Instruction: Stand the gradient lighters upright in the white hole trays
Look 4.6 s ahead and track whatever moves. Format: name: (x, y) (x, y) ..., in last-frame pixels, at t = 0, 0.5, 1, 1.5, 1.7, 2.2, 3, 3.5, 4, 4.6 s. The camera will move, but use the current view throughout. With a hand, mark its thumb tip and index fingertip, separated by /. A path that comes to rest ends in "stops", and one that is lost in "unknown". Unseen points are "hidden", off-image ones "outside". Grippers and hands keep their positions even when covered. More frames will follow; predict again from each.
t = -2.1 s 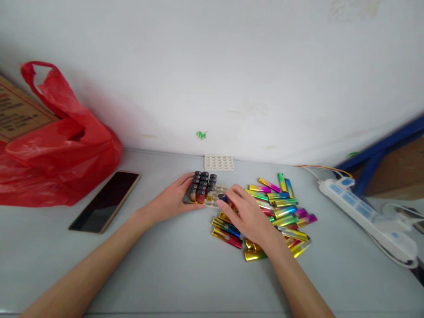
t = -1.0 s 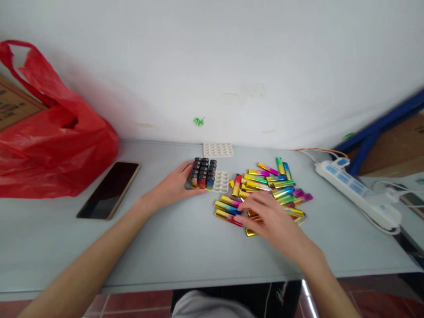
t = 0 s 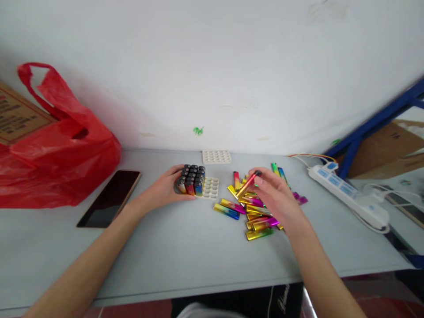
red-gold gradient lighter: (247, 185) (244, 173) (243, 179) (244, 180) (241, 176) (223, 173) (216, 174) stops
silver-gold gradient lighter: (233, 192) (233, 192) (233, 192) (233, 192) (233, 192) (233, 192) (233, 192) (232, 192) (236, 185) (235, 172)
right hand: (252, 178)/(250, 174) (231, 167)/(242, 181) (234, 175)/(242, 188) (234, 176)/(241, 188) (233, 174)/(234, 182) (223, 172)/(224, 179) (241, 178)/(239, 179) (229, 194)/(231, 192) (232, 188)/(228, 180) (236, 176)/(242, 176)

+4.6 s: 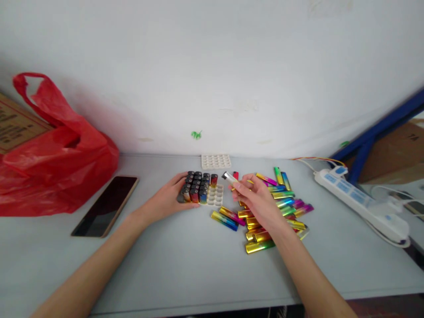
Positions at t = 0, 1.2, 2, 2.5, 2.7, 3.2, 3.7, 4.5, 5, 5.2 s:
silver-gold gradient lighter: (232, 179) (240, 187) (237, 188) (221, 187) (218, 187) (217, 185) (214, 183) stops
right hand: (233, 184)/(241, 183) (230, 185)/(243, 201) (228, 186)/(230, 193) (224, 186)/(224, 190) (218, 189)/(217, 188) (215, 187)/(217, 188) (228, 184)/(227, 180) (232, 185)/(230, 171) (227, 179)/(229, 185) (228, 178)/(231, 187)

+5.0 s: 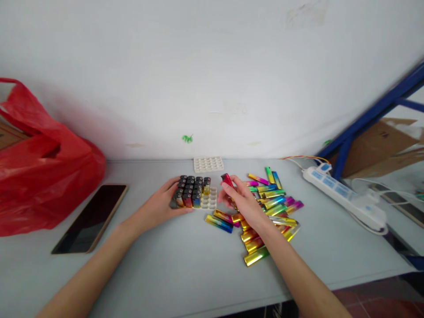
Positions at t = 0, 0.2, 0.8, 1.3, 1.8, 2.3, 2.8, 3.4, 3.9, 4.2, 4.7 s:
red-gold gradient lighter: (229, 184) (229, 183) (235, 191) (235, 190) (234, 190) (217, 195) (206, 192) stops
right hand: (220, 181)/(223, 187) (221, 181)/(224, 190) (222, 185)/(233, 201) (222, 184)/(232, 199) (221, 184)/(229, 197) (214, 192)/(217, 199) (206, 195)/(210, 196) (268, 175)/(263, 171) (266, 179)/(266, 173) (269, 182)/(269, 175) (276, 183)/(273, 174)

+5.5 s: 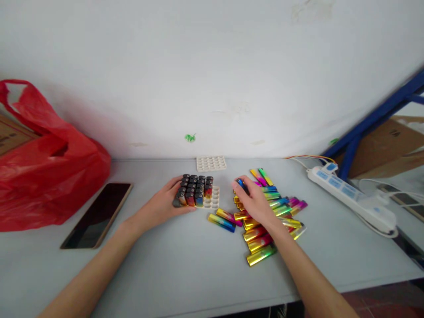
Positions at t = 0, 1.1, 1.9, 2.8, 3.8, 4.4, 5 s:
blue-gold gradient lighter: (242, 185) (238, 195) (220, 197) (210, 195) stops
green-gold gradient lighter: (266, 177) (266, 177) (266, 177) hidden (262, 181) (245, 186) (246, 189)
right hand: (232, 182)/(237, 191) (228, 191)/(236, 203) (220, 193)/(220, 196) (253, 177)/(250, 172) (261, 180)/(256, 176) (239, 179)/(245, 181) (240, 175)/(245, 199)

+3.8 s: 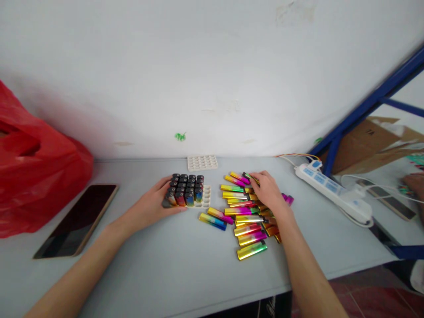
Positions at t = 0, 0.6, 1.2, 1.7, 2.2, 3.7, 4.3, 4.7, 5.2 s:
green-gold gradient lighter: (252, 179) (234, 184) (236, 188) (234, 189) (225, 185) (198, 199) stops
magenta-gold gradient lighter: (252, 238) (252, 238) (252, 238) (252, 238) (252, 238) (252, 238) (252, 238) (253, 237) (261, 210)
right hand: (252, 178)/(247, 175) (229, 178)/(235, 180) (230, 174)/(236, 197) (231, 176)/(234, 199) (224, 181)/(217, 189) (263, 173)/(260, 175) (269, 241)/(261, 232) (264, 240)/(257, 233) (274, 205)/(269, 205)

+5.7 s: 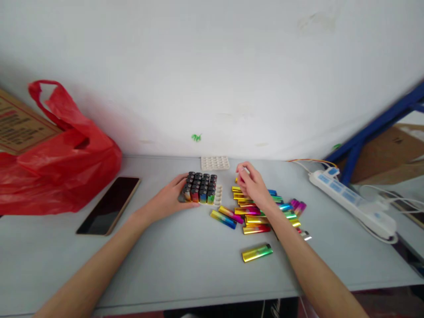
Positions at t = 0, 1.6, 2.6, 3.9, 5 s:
magenta-gold gradient lighter: (243, 174) (236, 182) (219, 181) stops
right hand: (238, 165)/(238, 173) (235, 172)/(225, 180) (225, 183)/(222, 177) (244, 187)/(245, 187) (231, 183)/(245, 197)

